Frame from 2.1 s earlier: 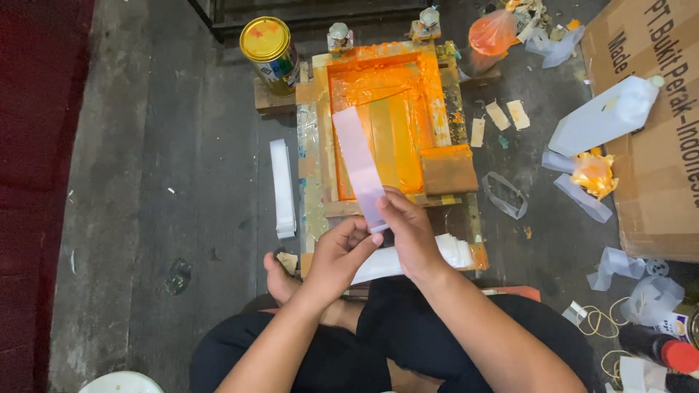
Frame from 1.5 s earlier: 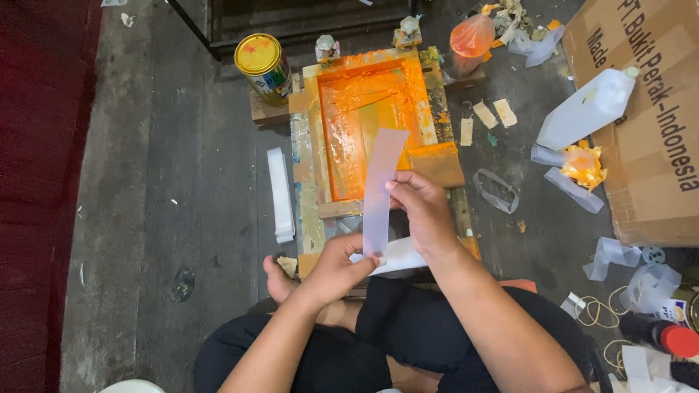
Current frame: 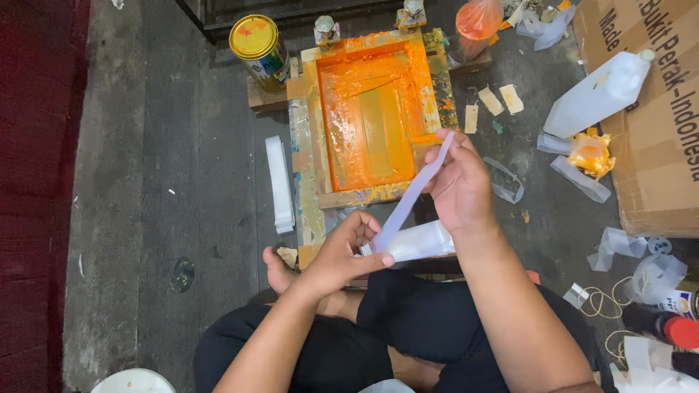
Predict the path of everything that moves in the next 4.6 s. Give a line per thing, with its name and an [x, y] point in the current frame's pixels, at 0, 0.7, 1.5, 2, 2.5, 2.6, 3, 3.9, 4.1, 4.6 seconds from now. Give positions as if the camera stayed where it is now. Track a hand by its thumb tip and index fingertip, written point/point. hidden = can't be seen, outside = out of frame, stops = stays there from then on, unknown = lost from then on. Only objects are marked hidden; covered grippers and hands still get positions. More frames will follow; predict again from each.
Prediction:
translucent plastic strip: [413, 193] [412, 198] [406, 184] [401, 178] [399, 176] [399, 174] [400, 175] [412, 182] stops
left hand: [392, 261]/[377, 233] [384, 250]/[390, 242] [373, 244]/[390, 226] [370, 241]/[387, 229] stops
right hand: [456, 141]/[445, 133] [456, 139]/[438, 124] [400, 165]/[393, 154] [383, 177]/[381, 167] [381, 180]/[378, 169] [381, 178]/[379, 168] [388, 171]/[381, 166] [434, 139]/[418, 136] [439, 136]/[422, 135] [442, 135]/[429, 130]

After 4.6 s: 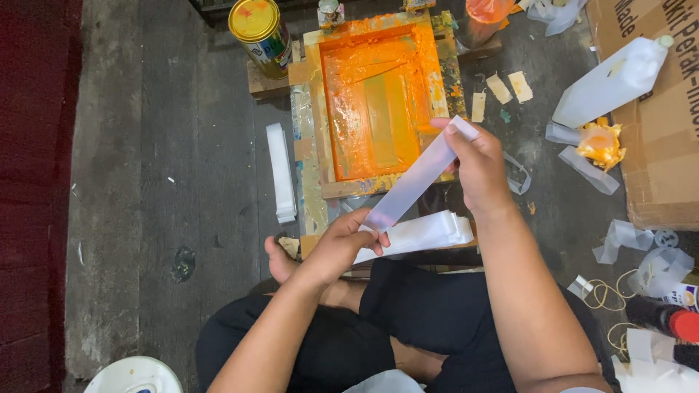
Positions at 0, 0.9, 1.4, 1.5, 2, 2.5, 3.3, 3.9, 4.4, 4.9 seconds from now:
translucent plastic strip: [417, 177] [408, 171] [402, 171] [401, 171] [378, 167] [357, 192] [376, 246] [384, 207] [382, 181] [382, 170]
wooden printing screen with orange ink: [374, 105] [374, 105] [374, 105] [374, 105] [374, 105] [378, 105] [379, 89] [374, 82] stops
wooden squeegee: [429, 133] [429, 133] [429, 133] [429, 133] [429, 133] [429, 133] [449, 117] [449, 105] stops
left hand: [371, 233]/[389, 227] [362, 213]/[374, 205] [358, 207]/[369, 196] [358, 208]/[370, 197] [346, 209]/[359, 210] [323, 204]/[338, 213] [355, 253]/[346, 254] [361, 215]/[350, 199] [357, 209]/[359, 192] [368, 208]/[367, 180]
right hand: [449, 126]/[435, 121] [449, 125]/[441, 117] [456, 122]/[444, 111] [455, 122]/[444, 111] [444, 137]/[442, 99] [414, 191]/[405, 141] [413, 156]/[417, 144] [412, 139]/[419, 125] stops

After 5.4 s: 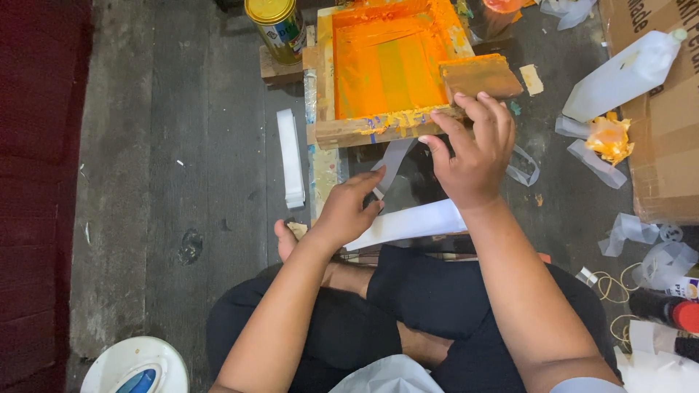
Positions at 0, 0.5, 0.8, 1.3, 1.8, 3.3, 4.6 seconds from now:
left hand: [380, 203]/[386, 171] [379, 202]/[385, 174] [380, 201]/[385, 173] [380, 200]/[384, 175] [374, 200]/[383, 172] [386, 198]/[386, 176] [398, 214]/[393, 191]

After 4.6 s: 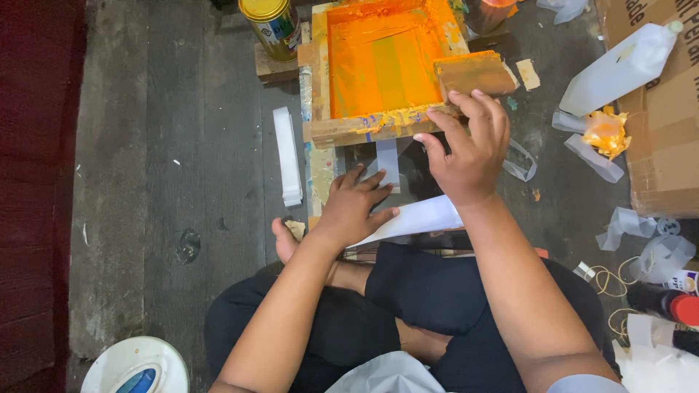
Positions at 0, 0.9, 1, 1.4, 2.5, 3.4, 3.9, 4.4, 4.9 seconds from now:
translucent plastic strip: [387, 156] [391, 182] stops
wooden printing screen with orange ink: [384, 66] [385, 71] [385, 73] [386, 77] [391, 91] stops
wooden squeegee: [474, 74] [474, 79] [471, 82] [466, 87] [454, 125] [447, 124] [448, 117] [446, 121] [446, 114]
left hand: [395, 212]/[390, 189] [352, 158]/[309, 146] [345, 156]/[312, 147] [344, 160]/[319, 151] [350, 184]/[333, 172] stops
right hand: [419, 128]/[428, 115] [418, 129]/[428, 115] [417, 134]/[429, 118] [417, 143]/[429, 119] [432, 149]/[453, 115] [444, 118]/[453, 126] [446, 108]/[458, 125] [440, 110]/[451, 125] [438, 109]/[451, 120]

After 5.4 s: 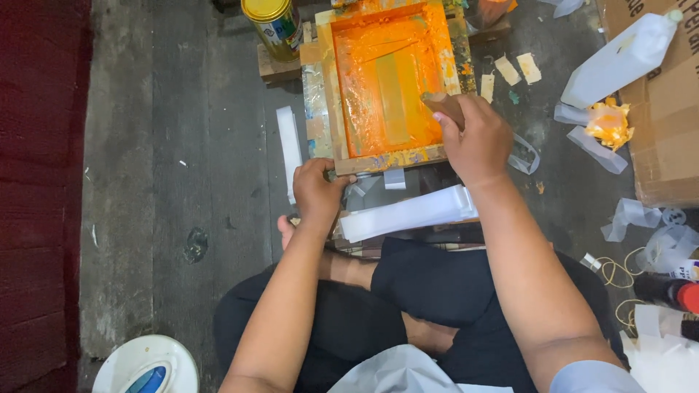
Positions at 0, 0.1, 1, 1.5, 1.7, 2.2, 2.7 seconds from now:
wooden squeegee: [450, 107] [449, 108] [408, 87] [402, 105] [401, 111] [400, 135] [401, 104]
right hand: [440, 113]/[451, 106] [439, 115]/[450, 106] [420, 96]/[404, 80] [408, 116]/[394, 102] [406, 120]/[393, 108] [404, 139]/[398, 135] [405, 115]/[391, 101]

